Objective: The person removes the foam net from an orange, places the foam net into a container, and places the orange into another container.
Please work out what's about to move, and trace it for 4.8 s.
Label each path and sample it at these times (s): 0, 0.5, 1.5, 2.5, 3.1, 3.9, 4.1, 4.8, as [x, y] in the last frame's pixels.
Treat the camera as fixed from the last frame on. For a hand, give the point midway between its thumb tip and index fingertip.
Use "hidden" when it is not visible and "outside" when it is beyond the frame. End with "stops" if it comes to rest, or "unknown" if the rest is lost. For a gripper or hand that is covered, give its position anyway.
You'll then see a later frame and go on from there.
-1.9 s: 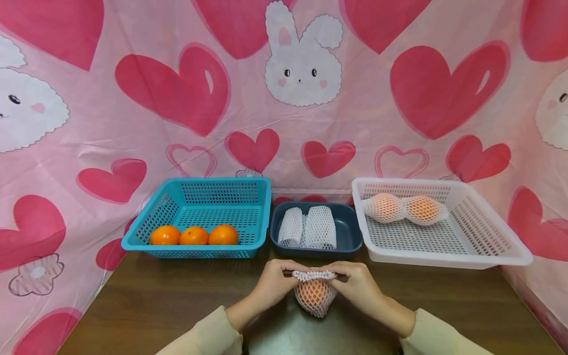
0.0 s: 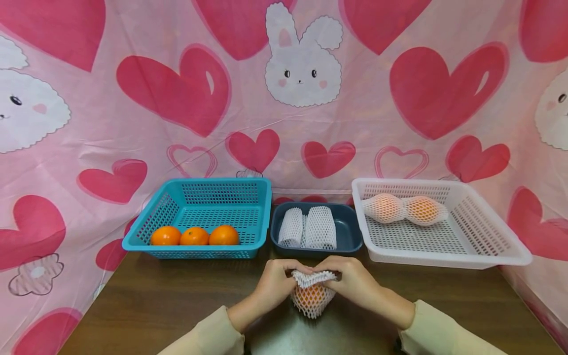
white foam net: [312, 293] [311, 287] [305, 282] [306, 275] [310, 268] [321, 234] [323, 224] [332, 220]
left hand: [307, 278] [313, 281] [301, 273] [309, 279] [314, 288] [310, 294] stops
right hand: [315, 280] [318, 285] [313, 281] [316, 273] [319, 260] [332, 232] [335, 222] [349, 213]

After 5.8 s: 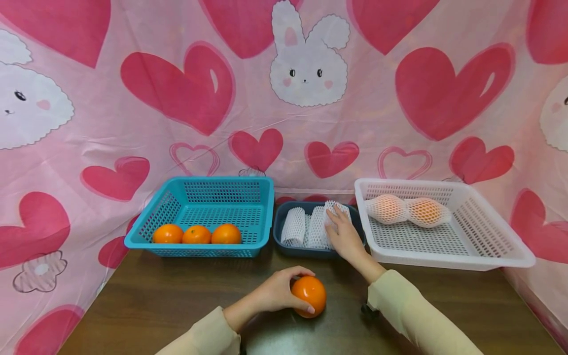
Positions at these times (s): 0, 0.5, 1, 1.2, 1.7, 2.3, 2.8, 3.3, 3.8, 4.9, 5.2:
orange: [308, 297] [308, 296] [308, 298] [308, 296] [303, 274] [292, 255] [265, 226] [250, 212] [249, 217] [250, 225] [251, 221]
left hand: [315, 293] [315, 293] [316, 295] [314, 292] [308, 271] [295, 249] [267, 220] [249, 206] [248, 210] [252, 217] [253, 214]
right hand: [328, 219] [325, 231] [325, 232] [328, 232] [327, 226] [316, 219] [299, 224] [280, 227] [271, 229] stops

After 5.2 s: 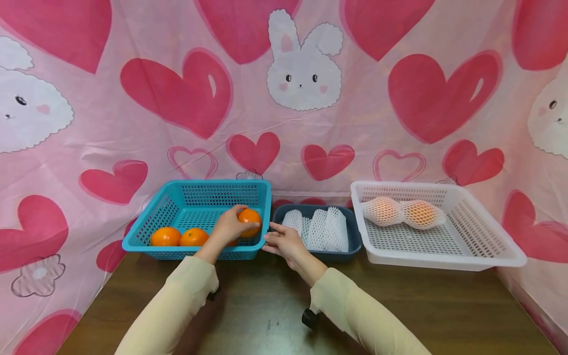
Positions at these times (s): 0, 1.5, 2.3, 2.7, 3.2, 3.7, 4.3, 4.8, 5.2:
left hand: [250, 216] [253, 219] [252, 219] [252, 217] [262, 212] [283, 215] [311, 220] [329, 220] [345, 222]
right hand: [265, 232] [265, 232] [270, 230] [276, 227] [296, 217] [330, 216] [378, 213] [401, 216] [414, 214]

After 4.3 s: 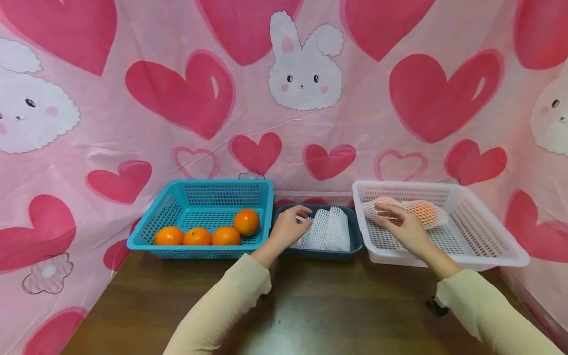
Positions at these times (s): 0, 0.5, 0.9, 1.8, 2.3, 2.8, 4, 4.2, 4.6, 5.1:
orange: [423, 214] [423, 214] [423, 214] [422, 216] [422, 219] [423, 225] [429, 226] [429, 225] [433, 224] [416, 218]
white foam net: [425, 214] [425, 214] [425, 214] [418, 215] [418, 219] [418, 224] [425, 225] [426, 224] [429, 223] [413, 217]
left hand: [312, 219] [331, 219] [346, 222] [366, 229] [366, 229] [366, 229] [366, 230] [366, 233] [366, 236] [367, 243]
right hand: [379, 213] [402, 216] [416, 214] [422, 216] [422, 222] [421, 226] [431, 226] [432, 226] [435, 225] [413, 219]

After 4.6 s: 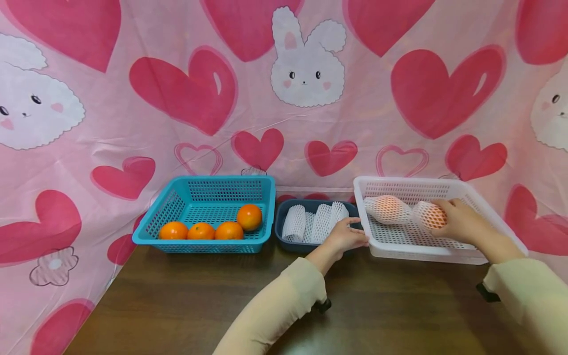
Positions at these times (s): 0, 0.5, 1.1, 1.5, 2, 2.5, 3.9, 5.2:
orange: [433, 219] [417, 213] [389, 215] [359, 220] [335, 240] [321, 259] [311, 275] [311, 287]
white foam net: [430, 218] [414, 212] [384, 215] [355, 220] [332, 241] [319, 263] [311, 277] [311, 286]
left hand: [368, 231] [368, 238] [359, 245] [341, 243] [320, 251] [310, 261] [307, 263] [311, 270]
right hand: [435, 220] [413, 214] [381, 215] [354, 222] [328, 242] [315, 259] [309, 264] [314, 276]

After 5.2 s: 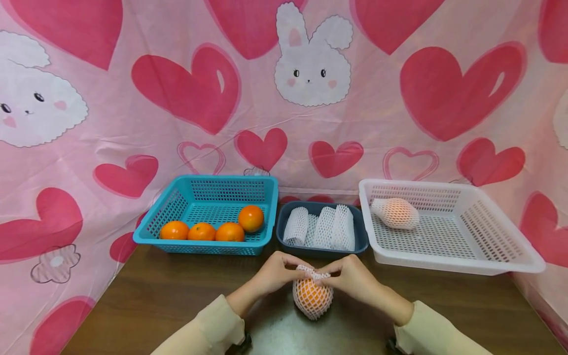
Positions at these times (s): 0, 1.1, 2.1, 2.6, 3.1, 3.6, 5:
orange: [312, 293] [314, 295] [310, 294] [305, 294] [303, 294] [300, 296] [293, 297]
white foam net: [312, 292] [314, 293] [315, 287] [311, 289] [311, 284] [312, 285] [313, 277]

